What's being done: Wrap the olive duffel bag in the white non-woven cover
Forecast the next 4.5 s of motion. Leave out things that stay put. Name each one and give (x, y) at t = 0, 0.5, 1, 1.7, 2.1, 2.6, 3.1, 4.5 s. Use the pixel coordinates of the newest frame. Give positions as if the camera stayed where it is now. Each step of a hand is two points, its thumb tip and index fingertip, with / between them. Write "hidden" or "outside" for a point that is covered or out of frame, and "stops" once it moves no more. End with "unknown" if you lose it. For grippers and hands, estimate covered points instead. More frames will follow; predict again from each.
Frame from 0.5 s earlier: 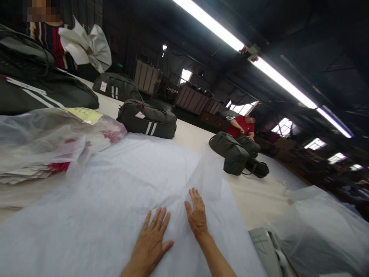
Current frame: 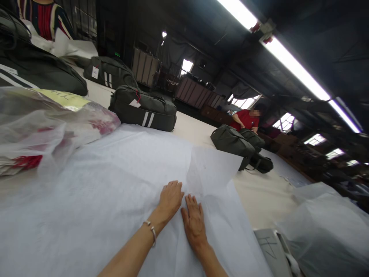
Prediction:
white non-woven cover: (147, 212) (150, 210) (152, 199) (155, 194) stops
left hand: (180, 192)/(182, 185) (181, 189)/(181, 185) (179, 184)/(179, 185) (175, 162)/(171, 166) (183, 188)/(182, 176) (185, 193)/(184, 177) stops
right hand: (183, 211)/(186, 199) (190, 188)/(194, 178) (194, 187)/(192, 183) (180, 190)/(181, 179) (196, 181)/(195, 176) (195, 179)/(201, 174) (189, 181)/(193, 174) (188, 189)/(196, 182)

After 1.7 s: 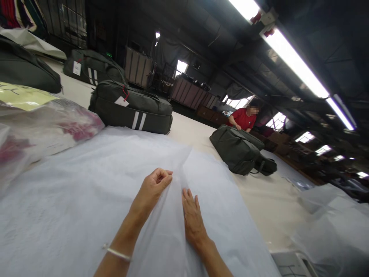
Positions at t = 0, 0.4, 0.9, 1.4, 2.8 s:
left hand: (172, 175)/(168, 181) (182, 205)/(181, 189) (186, 212)/(183, 190) (187, 215)/(181, 192) (188, 213)/(181, 192)
right hand: (179, 208)/(179, 193) (199, 195)/(196, 187) (196, 190)/(203, 183) (189, 194)/(193, 184) (189, 204)/(197, 193)

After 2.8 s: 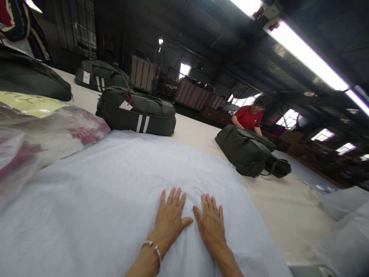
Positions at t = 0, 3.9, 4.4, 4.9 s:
white non-woven cover: (150, 215) (161, 219) stops
right hand: (195, 208)/(203, 197) outside (206, 180)/(209, 187) (190, 172)/(195, 174)

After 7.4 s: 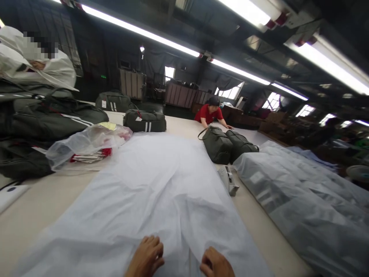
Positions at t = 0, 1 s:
left hand: (161, 262)/(160, 260) (118, 246)/(116, 244)

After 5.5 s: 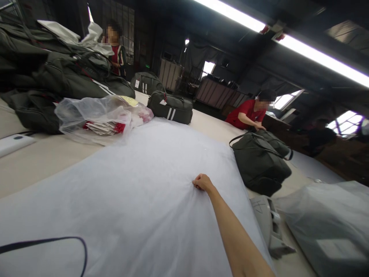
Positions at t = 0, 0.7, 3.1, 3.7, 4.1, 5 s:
right hand: (193, 180)/(196, 181) (214, 218)/(216, 217) outside outside outside outside/(165, 260)

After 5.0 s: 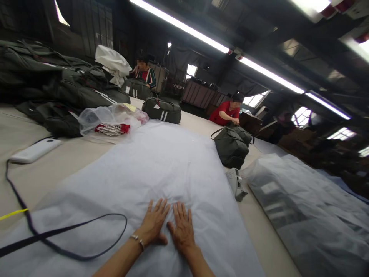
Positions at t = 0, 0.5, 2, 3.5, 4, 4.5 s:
white non-woven cover: (159, 189) (159, 189) (154, 195) hidden hidden (155, 207)
left hand: (168, 245)/(171, 206) outside/(166, 261) outside unknown
right hand: (169, 222)/(174, 205) (189, 246)/(187, 231) outside unknown

